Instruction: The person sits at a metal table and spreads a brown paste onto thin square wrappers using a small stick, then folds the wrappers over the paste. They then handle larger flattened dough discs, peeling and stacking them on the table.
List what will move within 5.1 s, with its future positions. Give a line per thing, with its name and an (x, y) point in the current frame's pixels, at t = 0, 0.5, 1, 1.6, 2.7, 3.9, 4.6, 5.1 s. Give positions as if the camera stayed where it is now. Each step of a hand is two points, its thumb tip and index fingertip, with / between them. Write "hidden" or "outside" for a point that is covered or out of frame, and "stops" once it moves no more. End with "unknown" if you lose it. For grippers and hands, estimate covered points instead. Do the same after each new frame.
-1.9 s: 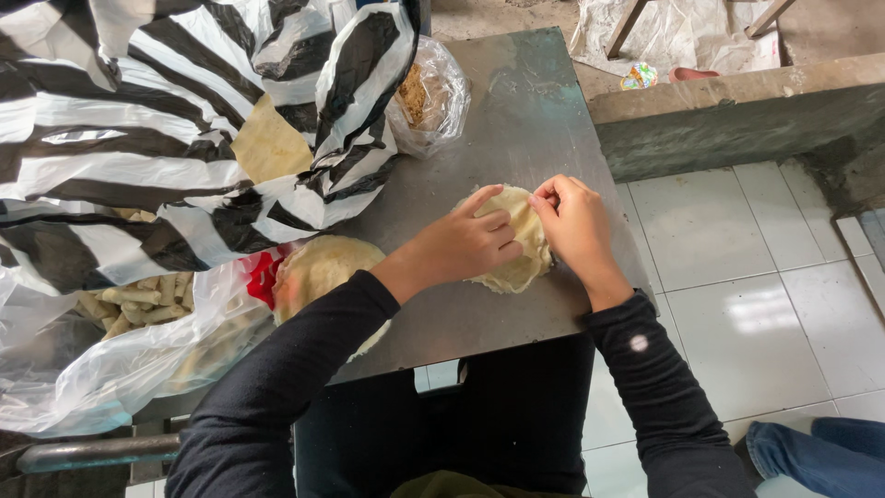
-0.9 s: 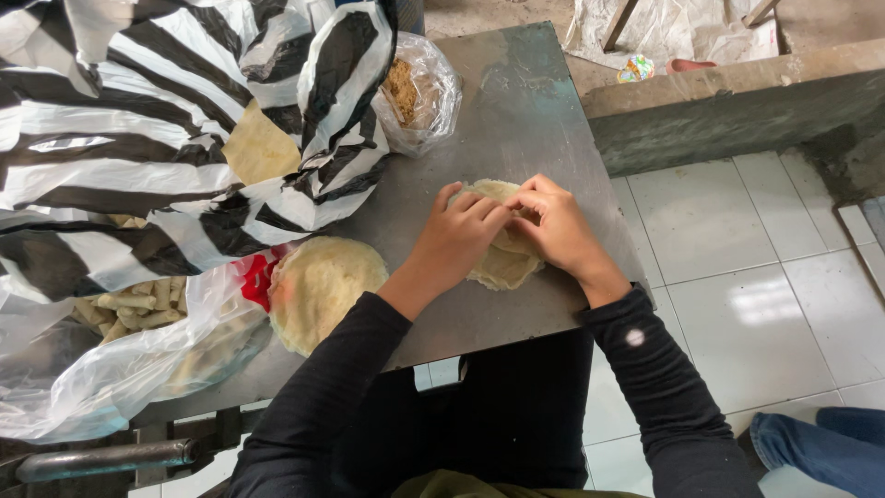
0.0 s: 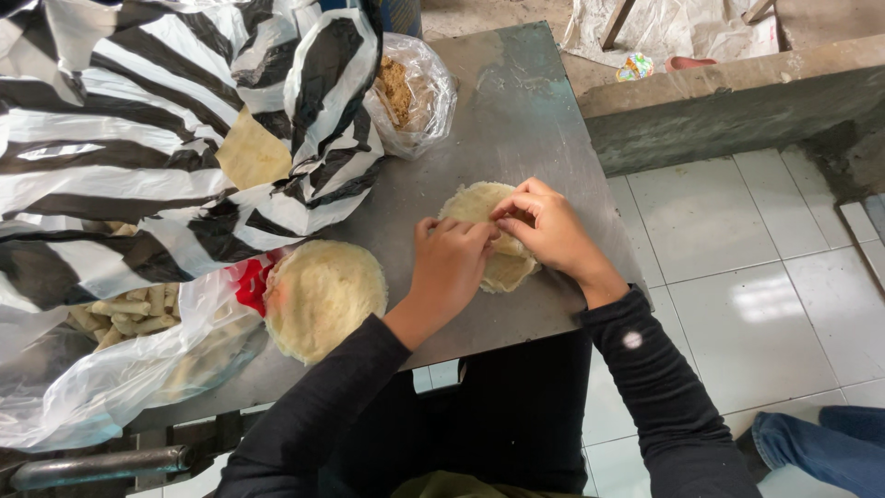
left hand: (489, 246)/(493, 237) (483, 254)/(485, 238) (486, 247)/(481, 232) (485, 238)/(479, 226) (475, 259)/(478, 248) (480, 282)/(485, 256) (522, 278)/(513, 276) (518, 272)/(515, 274)
right hand: (501, 223)/(496, 216) (501, 227)/(495, 219) (500, 244)/(496, 235) (498, 241)/(501, 233) (506, 233)/(493, 229) (513, 225)/(499, 220) (532, 217)/(544, 214) (525, 215)/(536, 212)

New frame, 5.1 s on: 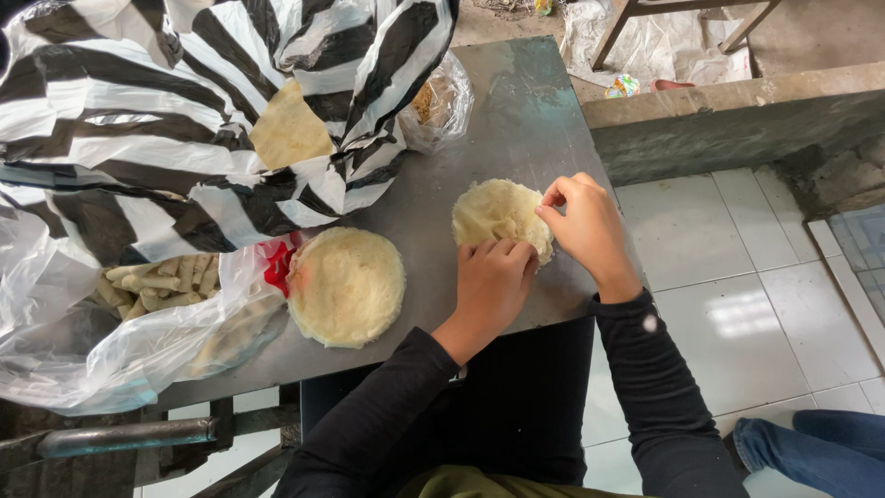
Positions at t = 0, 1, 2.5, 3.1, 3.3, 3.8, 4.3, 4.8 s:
creased round dough wrapper: (502, 221) (490, 234) stops
thin bunch of round dough wrappers: (346, 286) (350, 281) (396, 248) (402, 281) (397, 285) (411, 294) (410, 305) (397, 305)
left hand: (533, 259)/(530, 261) (332, 356)/(305, 339) (339, 308)/(311, 285) (284, 329)/(373, 271) (287, 352)/(376, 279) (341, 329)/(380, 281) (372, 332)/(388, 320) (406, 347)/(397, 350)
right hand: (539, 208)/(549, 205) (372, 352)/(358, 325) (420, 230)/(415, 227) (399, 312)/(402, 292) (384, 360)/(392, 322) (412, 377)/(410, 361) (397, 369)/(389, 317) (422, 335)/(417, 327)

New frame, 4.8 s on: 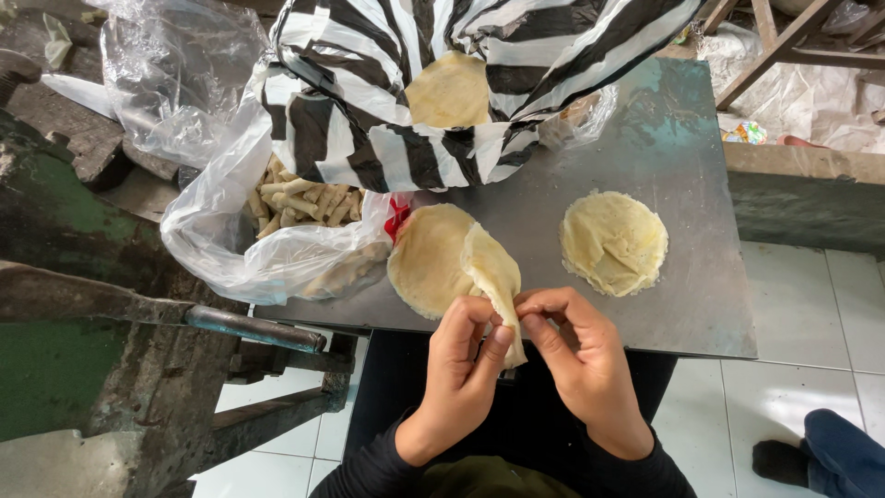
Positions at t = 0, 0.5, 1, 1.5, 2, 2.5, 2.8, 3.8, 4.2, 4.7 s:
thin bunch of round dough wrappers: (495, 288) (493, 281) (512, 286) (519, 297) (515, 298) (514, 286) (517, 297) (519, 292) (513, 295) (530, 291)
left hand: (510, 327)/(501, 327) (517, 329)/(509, 323) (493, 310)/(505, 310) (510, 327)/(513, 329) (498, 304)/(503, 282) (512, 321)/(499, 293) (493, 319)/(506, 290) (515, 326)/(511, 296) (504, 314)/(506, 296) (525, 318)/(527, 288)
right hand: (528, 320)/(523, 312) (528, 320)/(530, 311) (510, 323)/(520, 314) (547, 312)/(539, 308) (541, 320)/(533, 316) (525, 333)/(523, 329) (532, 325)/(525, 324) (527, 334)/(526, 327) (528, 332)/(535, 313) (532, 320)/(528, 317)

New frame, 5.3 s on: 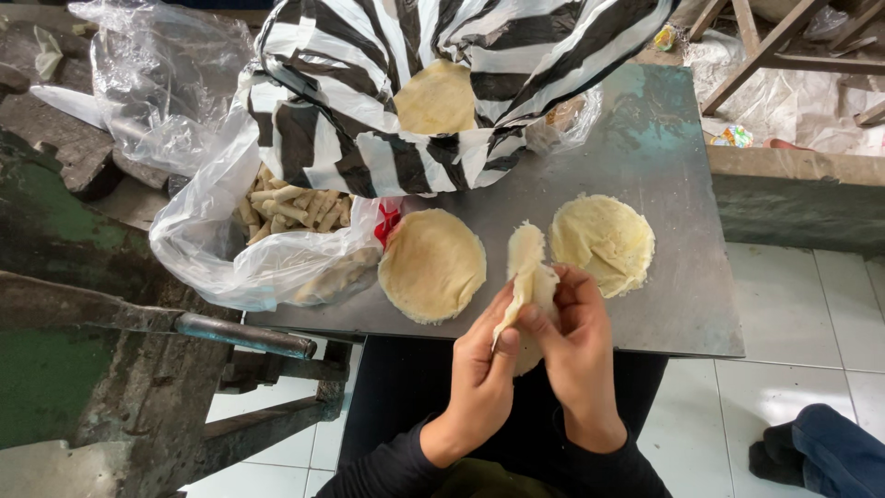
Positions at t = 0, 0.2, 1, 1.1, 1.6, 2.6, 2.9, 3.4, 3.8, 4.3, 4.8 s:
thin bunch of round dough wrappers: (530, 290) (519, 310) (493, 304) (474, 283) (445, 280) (454, 294) (429, 273) stops
pale round dough wrapper: hidden hidden (564, 305) (597, 287) (595, 237) (604, 240) (603, 238) (610, 238) (613, 239) stops
left hand: (502, 324)/(511, 286) (485, 318)/(508, 285) (451, 289)/(493, 271) (413, 272)/(452, 249) (396, 268)/(430, 245) (418, 269)/(433, 249) (490, 290)/(487, 267) (604, 280)/(592, 281) (611, 288)/(600, 289) (592, 284)/(591, 267) (567, 267)/(577, 262)
right hand: (547, 298)/(545, 276) (555, 293)/(542, 282) (597, 270)/(565, 255) (665, 252)/(623, 235) (601, 259)/(592, 246) (615, 296)/(611, 279) (620, 264)/(622, 260) (639, 258)/(637, 253) (642, 271)/(637, 264) (631, 300)/(619, 287) (616, 298)/(614, 287)

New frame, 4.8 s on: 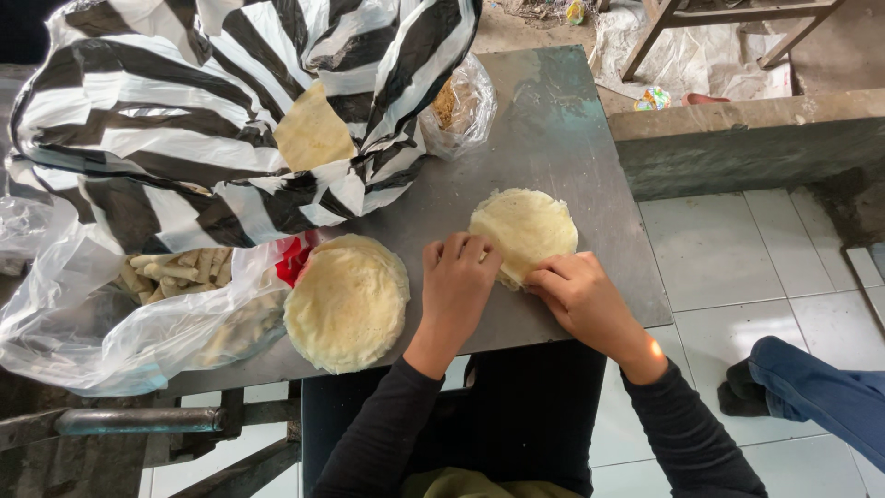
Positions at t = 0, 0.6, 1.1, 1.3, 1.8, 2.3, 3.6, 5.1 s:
thin bunch of round dough wrappers: (347, 303) (347, 303) (347, 303) (347, 303) (347, 303) (350, 295) (346, 299) (424, 298)
pale round dough wrapper: (524, 237) (520, 237) (515, 235) (502, 236) stops
left hand: (484, 269)/(493, 262) (480, 272)/(486, 262) (482, 264)/(489, 248) (470, 287)/(481, 263) (296, 355)/(275, 333) (302, 335)/(305, 329) (344, 404)/(329, 368) (413, 322)/(432, 301)
right hand: (534, 291)/(530, 282) (536, 200)/(541, 192) (537, 195)/(542, 191) (527, 205)/(538, 164) (401, 338)/(389, 309) (355, 368)/(345, 352) (362, 344)/(355, 337) (450, 283)/(436, 268)

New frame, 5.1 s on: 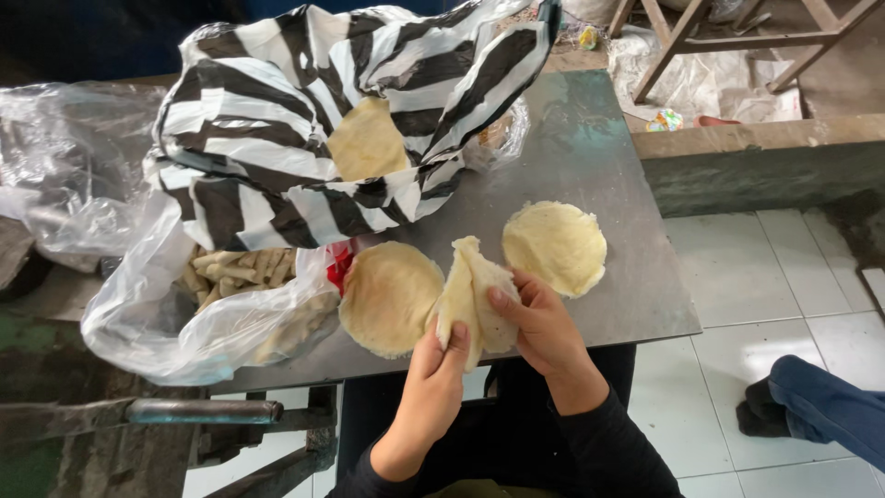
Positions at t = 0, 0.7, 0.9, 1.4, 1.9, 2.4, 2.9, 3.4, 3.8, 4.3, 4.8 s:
thin bunch of round dough wrappers: (467, 304) (458, 300) (435, 306) (415, 308) (444, 301) (465, 282) (458, 288) (450, 278) (445, 264) (432, 265) (449, 285)
pale round dough wrapper: (495, 297) (572, 243) (611, 191) (548, 233) (549, 243) stops
left hand: (464, 325)/(479, 306) (400, 308)/(433, 287) (381, 316)/(410, 292) (375, 322)/(398, 299) (409, 316)/(432, 292) (385, 292)/(467, 258) (410, 292)/(465, 267) (385, 290)/(454, 254) (466, 324)/(453, 244) (422, 310)/(427, 248) (424, 287)/(424, 256)
right hand: (497, 289)/(481, 275) (628, 186)/(607, 191) (665, 140)/(656, 140) (533, 269)/(530, 255) (555, 242)/(548, 208) (483, 344)/(488, 297) (478, 310)/(470, 318) (482, 329)/(477, 321) (476, 313)/(468, 308) (481, 257)/(470, 259) (483, 246)/(475, 247)

